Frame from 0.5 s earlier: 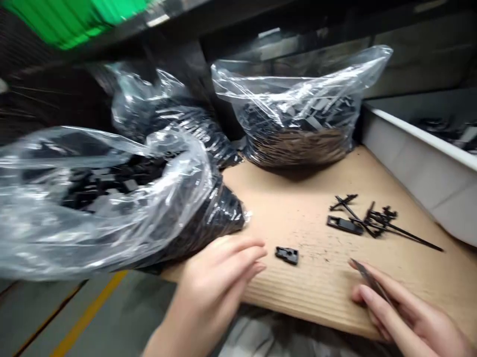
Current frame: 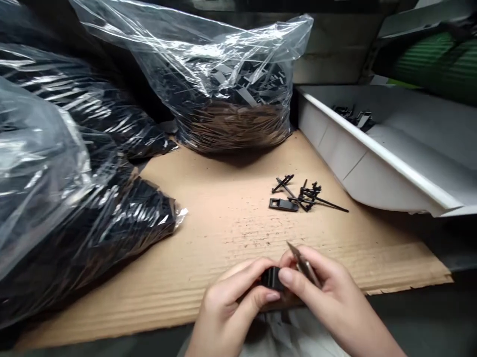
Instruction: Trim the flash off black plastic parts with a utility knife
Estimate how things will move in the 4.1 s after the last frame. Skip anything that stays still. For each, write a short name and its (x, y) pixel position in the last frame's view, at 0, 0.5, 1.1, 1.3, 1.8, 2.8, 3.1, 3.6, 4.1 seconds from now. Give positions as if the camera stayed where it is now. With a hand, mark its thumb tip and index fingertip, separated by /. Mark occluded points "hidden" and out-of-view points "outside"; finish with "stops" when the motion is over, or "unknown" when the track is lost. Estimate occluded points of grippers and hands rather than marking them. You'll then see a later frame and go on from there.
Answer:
utility knife: (306, 268) (297, 276) (287, 284) (303, 276) (289, 286) (297, 277) (285, 277) (291, 289) (309, 284)
black plastic clip housing: (273, 279) (267, 274) (271, 283) (272, 287) (273, 285) (260, 271) (266, 275) (270, 285) (274, 286)
left hand: (273, 290)/(286, 275) (265, 284)/(277, 273) (274, 289)/(285, 276) (273, 291)/(283, 276) (268, 286)/(282, 277) (265, 285)/(270, 267) (269, 281)/(281, 277) (270, 283)/(286, 283) (256, 286)/(274, 269)

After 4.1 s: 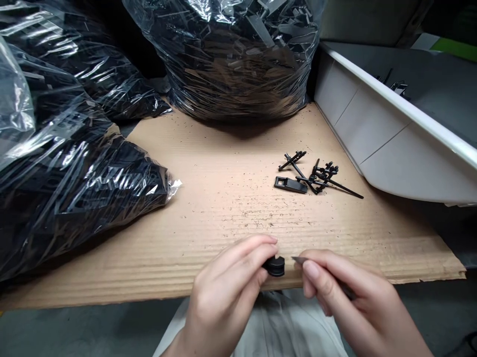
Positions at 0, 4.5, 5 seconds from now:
utility knife: (317, 270) (337, 187) outside
right hand: (306, 266)/(307, 293) (324, 184)/(334, 184) (431, 117)/(425, 120)

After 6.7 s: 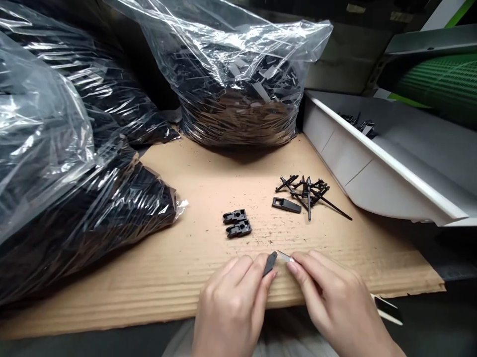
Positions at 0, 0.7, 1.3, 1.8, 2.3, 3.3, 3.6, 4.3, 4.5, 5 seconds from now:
utility knife: (289, 260) (285, 265) (288, 251) (312, 265) (317, 272) (283, 271) (300, 258) (277, 285) (273, 267) (296, 279)
tapered black plastic lever: (270, 264) (273, 272) (273, 275) (267, 281) (254, 280) (271, 275) (273, 280) (267, 293) (273, 305) (256, 275)
left hand: (268, 273)/(273, 263) (268, 272)/(272, 259) (269, 277)/(271, 261) (268, 288)/(277, 276) (263, 281)/(263, 261) (267, 272)/(278, 282) (266, 272)/(279, 286) (258, 272)/(265, 301) (261, 277)/(268, 313) (263, 275)/(274, 266)
right hand: (297, 267)/(286, 267) (293, 268)/(289, 286) (295, 255)/(294, 274) (282, 260)/(276, 265) (281, 278)/(279, 299) (294, 279)/(283, 284) (306, 269)/(293, 266) (288, 293)/(278, 314) (286, 276)/(278, 294) (301, 287)/(287, 293)

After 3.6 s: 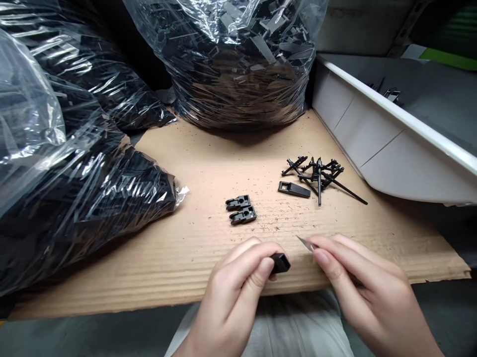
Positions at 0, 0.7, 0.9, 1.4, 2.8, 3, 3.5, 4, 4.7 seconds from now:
utility knife: (309, 246) (285, 275) (280, 255) (305, 269) (298, 292) (298, 297) (330, 282) (367, 234) hidden
tapered black plastic lever: (279, 263) (267, 278) (273, 291) (260, 263) (267, 265) (266, 263) (267, 257) (298, 240) hidden
left hand: (272, 261)/(287, 276) (263, 263)/(271, 291) (267, 269)/(275, 304) (269, 265)/(281, 256) (263, 272)/(285, 264) (262, 272)/(283, 261) (261, 270)/(277, 249) unknown
right hand: (316, 258)/(302, 255) (296, 284)/(286, 304) (294, 265)/(286, 283) (310, 277)/(296, 284) (280, 272)/(279, 307) (279, 271)/(279, 310) (317, 251)/(317, 270) (320, 226)/(317, 253) unknown

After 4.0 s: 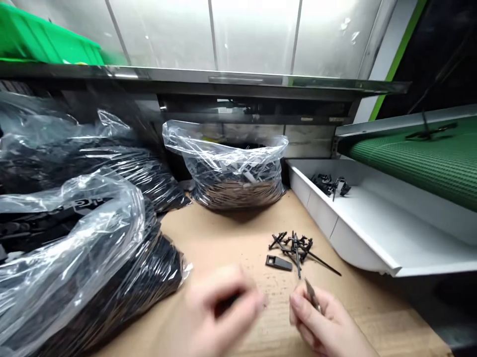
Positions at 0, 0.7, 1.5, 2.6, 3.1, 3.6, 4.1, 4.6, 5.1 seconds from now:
utility knife: (313, 297) (327, 278) (363, 201) hidden hidden hidden (342, 309) (319, 311) (302, 330)
tapered black plastic lever: (279, 263) (279, 263) (279, 263) (279, 263) (281, 278) (283, 298) (286, 326) (283, 318) (276, 315)
tapered black plastic lever: (271, 304) (296, 258) hidden hidden hidden hidden hidden hidden hidden
bunch of black plastic sprues: (297, 249) (297, 249) (297, 249) (422, 327) hidden hidden hidden hidden hidden
right hand: (280, 291)/(291, 321) (337, 290)/(315, 261) (351, 200)/(353, 202) (418, 347)/(413, 354) unknown

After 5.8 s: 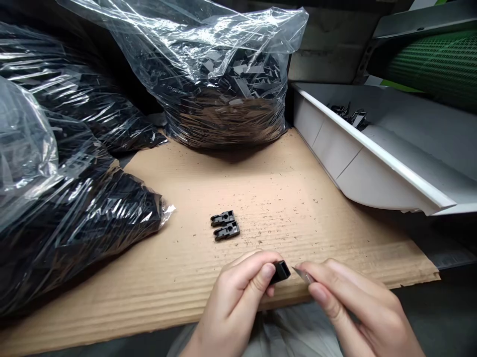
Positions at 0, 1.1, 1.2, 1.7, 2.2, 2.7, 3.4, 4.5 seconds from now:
utility knife: (306, 277) (300, 278) (300, 294) (291, 294) (289, 293) (287, 293) (301, 275) (283, 272)
tapered black plastic lever: (279, 271) (274, 284) (273, 284) (269, 289) (272, 296) (273, 289) (274, 281) (265, 266)
left hand: (274, 263)/(286, 274) (270, 272)/(279, 297) (269, 272)/(278, 295) (266, 274)/(269, 306) (267, 281)/(272, 316) (270, 283)/(281, 302) (269, 281)/(280, 291) (262, 269)/(281, 265)
right hand: (315, 285)/(296, 274) (308, 292)/(296, 298) (308, 298)/(296, 308) (302, 304)/(291, 319) (299, 299)/(289, 315) (298, 304)/(281, 304) (307, 285)/(300, 302) (288, 278)/(278, 299)

